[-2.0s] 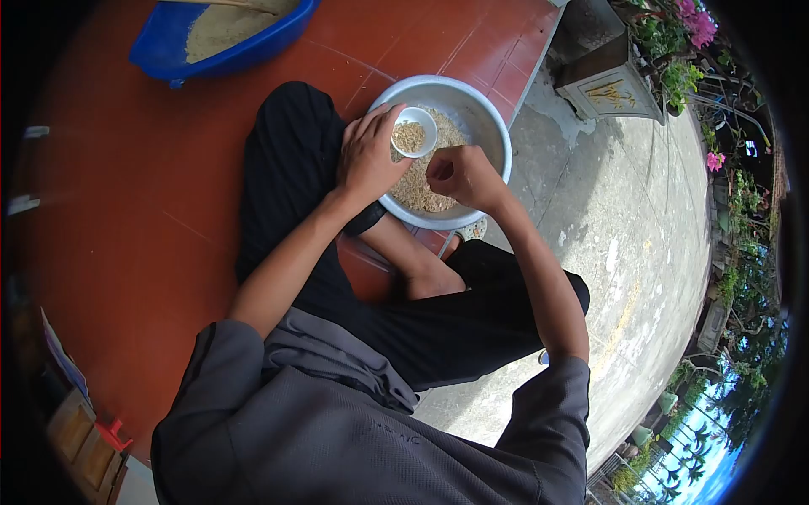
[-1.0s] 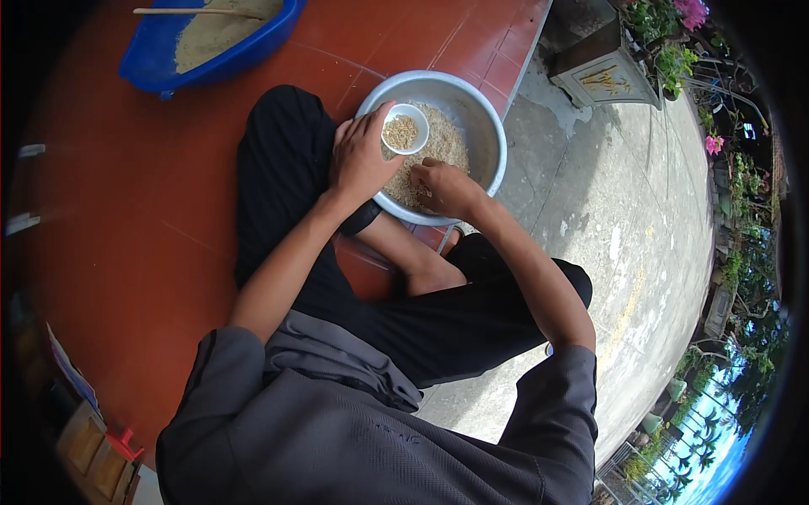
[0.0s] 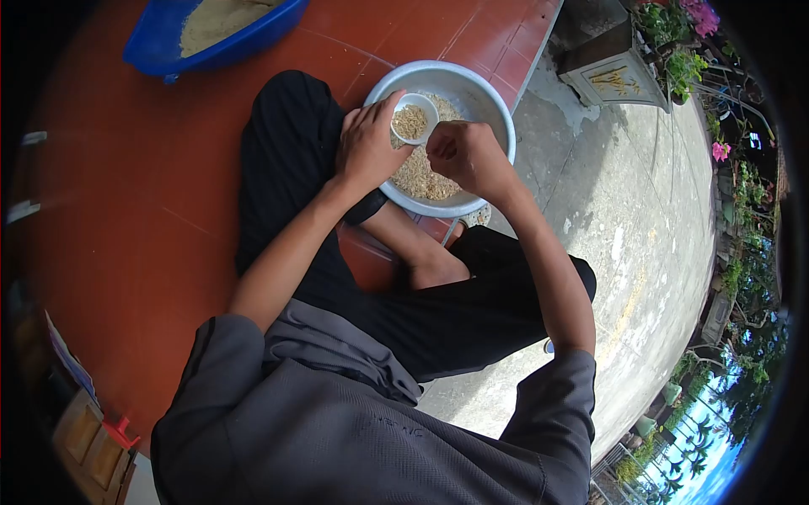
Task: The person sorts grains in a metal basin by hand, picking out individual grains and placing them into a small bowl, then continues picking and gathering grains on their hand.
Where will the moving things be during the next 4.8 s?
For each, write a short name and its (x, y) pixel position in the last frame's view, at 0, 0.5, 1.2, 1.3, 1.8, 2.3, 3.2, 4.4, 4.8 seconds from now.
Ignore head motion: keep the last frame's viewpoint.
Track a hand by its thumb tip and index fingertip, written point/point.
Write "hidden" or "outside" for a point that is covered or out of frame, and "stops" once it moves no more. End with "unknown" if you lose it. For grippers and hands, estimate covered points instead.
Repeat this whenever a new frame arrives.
right hand: (437, 159)/(437, 153) (461, 140)/(460, 134) (441, 195)/(433, 185) (435, 193)/(433, 186) (435, 190)/(435, 188) (436, 133)/(435, 126) (471, 175)/(469, 170) (456, 165)/(454, 161) (447, 127)/(451, 119)

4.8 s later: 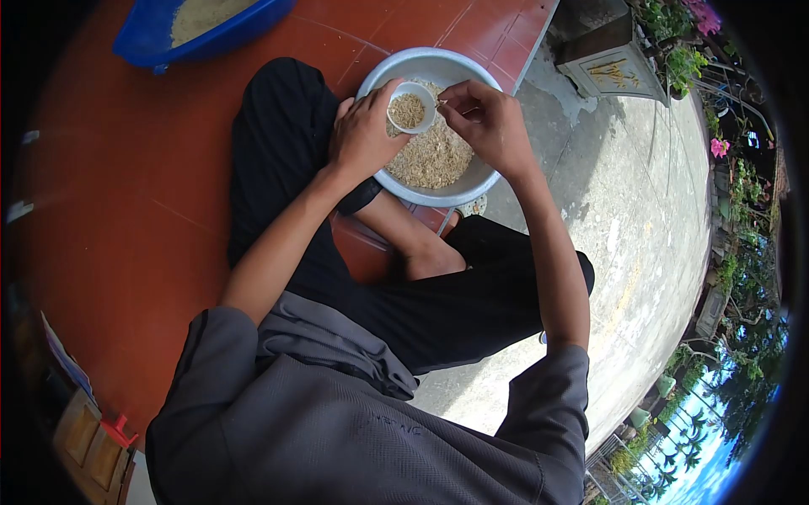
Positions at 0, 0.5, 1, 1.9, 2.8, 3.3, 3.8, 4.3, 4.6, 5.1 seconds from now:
small white cup: (410, 109) (411, 109) (410, 109) (411, 110) (411, 109) (412, 108) (412, 103) (402, 93) (397, 86) (396, 88)
metal basin of grains: (432, 126) (432, 126) (432, 126) (432, 126) (435, 125) (436, 90) (435, 91) (463, 76) (477, 77) (511, 60)
left hand: (411, 132)/(401, 78) (410, 131)/(401, 78) (409, 130)/(401, 78) (410, 133)/(402, 80) (410, 131)/(401, 79) (410, 129)/(402, 77) (411, 127)/(401, 72) (410, 118)/(386, 63) (413, 112)/(381, 60) (409, 115)/(378, 63)
right hand: (444, 114)/(448, 106) (427, 175)/(424, 161) (416, 181)/(419, 174) (436, 127)/(443, 122) (430, 204)/(427, 187) (450, 154)/(448, 148) (433, 156)/(429, 145) (460, 134)/(453, 124) (476, 134)/(468, 123) (494, 121)/(495, 118)

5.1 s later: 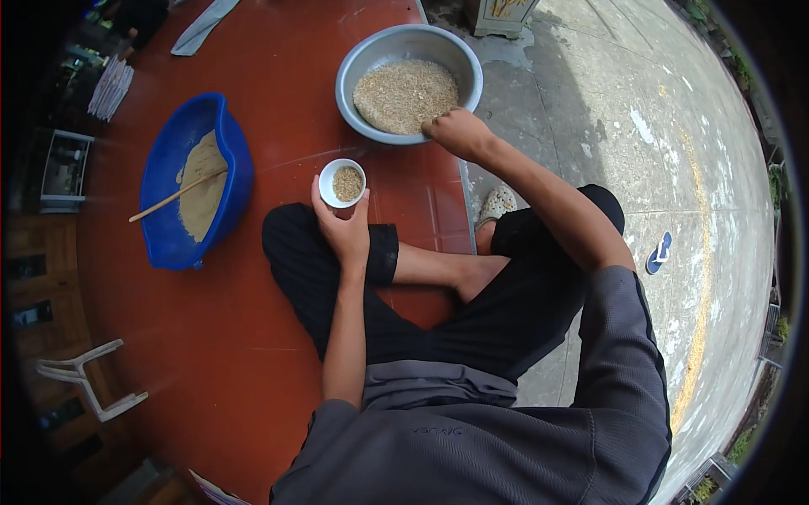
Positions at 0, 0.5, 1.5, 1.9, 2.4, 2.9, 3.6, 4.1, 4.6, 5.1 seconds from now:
small white cup: (343, 183) (344, 182) (344, 183) (337, 186) (343, 183) (342, 185) (344, 184) (352, 184) stops
metal basin of grains: (408, 83) (414, 94) (418, 105) (396, 155) (414, 183) stops
left hand: (366, 193)/(319, 177) (368, 190)/(321, 174) (368, 191)/(320, 175) (361, 191)/(312, 179) (367, 190)/(317, 175) (366, 193)/(317, 177) (368, 193)/(321, 175) (374, 195)/(328, 174) stops
right hand: (436, 139)/(436, 136) (441, 144)/(439, 141) (438, 156)/(436, 152) (421, 211)/(414, 205) (430, 182)/(424, 177) (400, 153)/(385, 142) (400, 160)/(390, 155) (403, 146)/(397, 144) (373, 162)/(365, 155) (417, 211)/(399, 201)

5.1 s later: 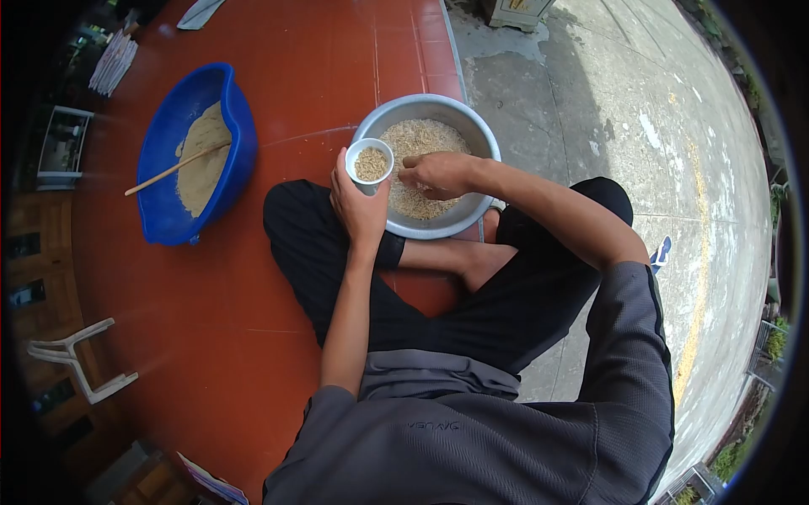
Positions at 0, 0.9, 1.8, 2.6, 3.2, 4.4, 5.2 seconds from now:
right hand: (429, 194)/(410, 183) (423, 213)/(420, 211) (428, 147)/(417, 142) (431, 144)/(425, 141) (422, 151)/(417, 140) (390, 143)/(385, 137) (420, 162)/(409, 150)

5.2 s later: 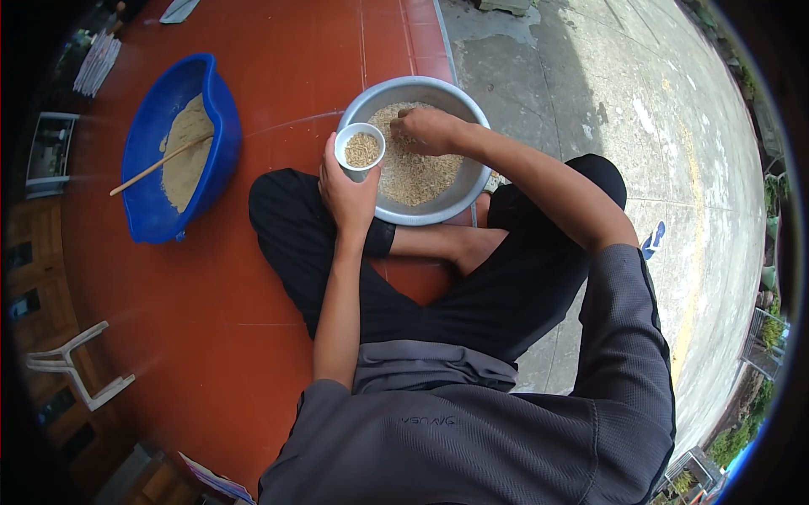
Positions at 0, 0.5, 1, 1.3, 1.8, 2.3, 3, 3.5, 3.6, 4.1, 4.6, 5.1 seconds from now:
right hand: (410, 146)/(397, 134) (409, 129)/(404, 126) (395, 105)/(392, 105) (396, 125)/(382, 109) (396, 135)/(389, 125) (387, 118)/(382, 112) (399, 137)/(387, 124) (401, 130)/(398, 127) (390, 124)/(387, 119) (370, 119)/(372, 119) (406, 170)/(395, 160) (406, 167)/(402, 165)

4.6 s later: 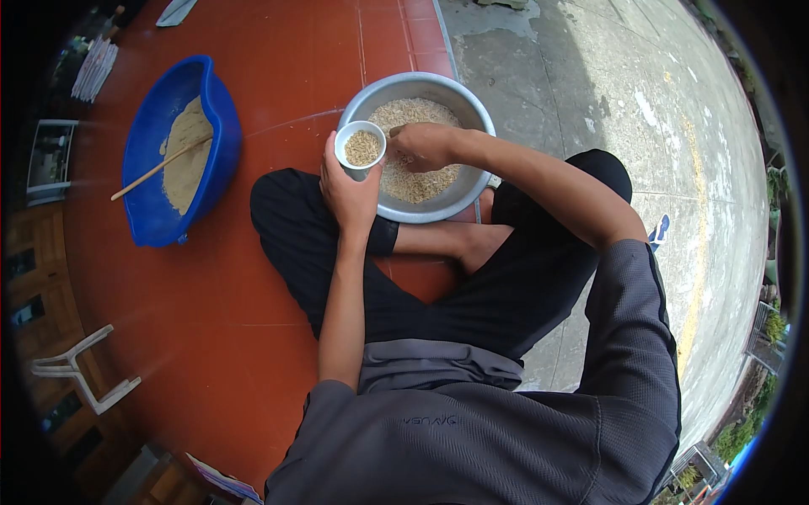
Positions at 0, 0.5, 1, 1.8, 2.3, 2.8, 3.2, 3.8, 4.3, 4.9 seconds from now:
small white cup: (360, 146) (360, 145) (360, 145) (362, 146) (361, 145) (362, 146) (362, 144) (344, 152) (348, 155) (304, 189)
metal basin of grains: (417, 146) (417, 146) (417, 146) (417, 146) (417, 146) (417, 146) (417, 146) (418, 145) (418, 144) (459, 91)
left hand: (382, 160)/(334, 132) (381, 160)/(335, 132) (381, 159)/(335, 132) (382, 161)/(336, 132) (382, 161)/(335, 133) (382, 160)/(334, 131) (381, 161)/(334, 131) (369, 164)/(319, 139) (369, 170)/(317, 138) (330, 202)/(274, 174)
right hand: (408, 167)/(397, 157) (408, 164)/(404, 162) (386, 127)/(386, 120) (412, 141)/(409, 140) (420, 165)/(409, 161) (424, 160)/(419, 159) (381, 123)/(371, 113) (417, 221)/(418, 203) (453, 173)/(452, 173) (481, 149)/(479, 135)

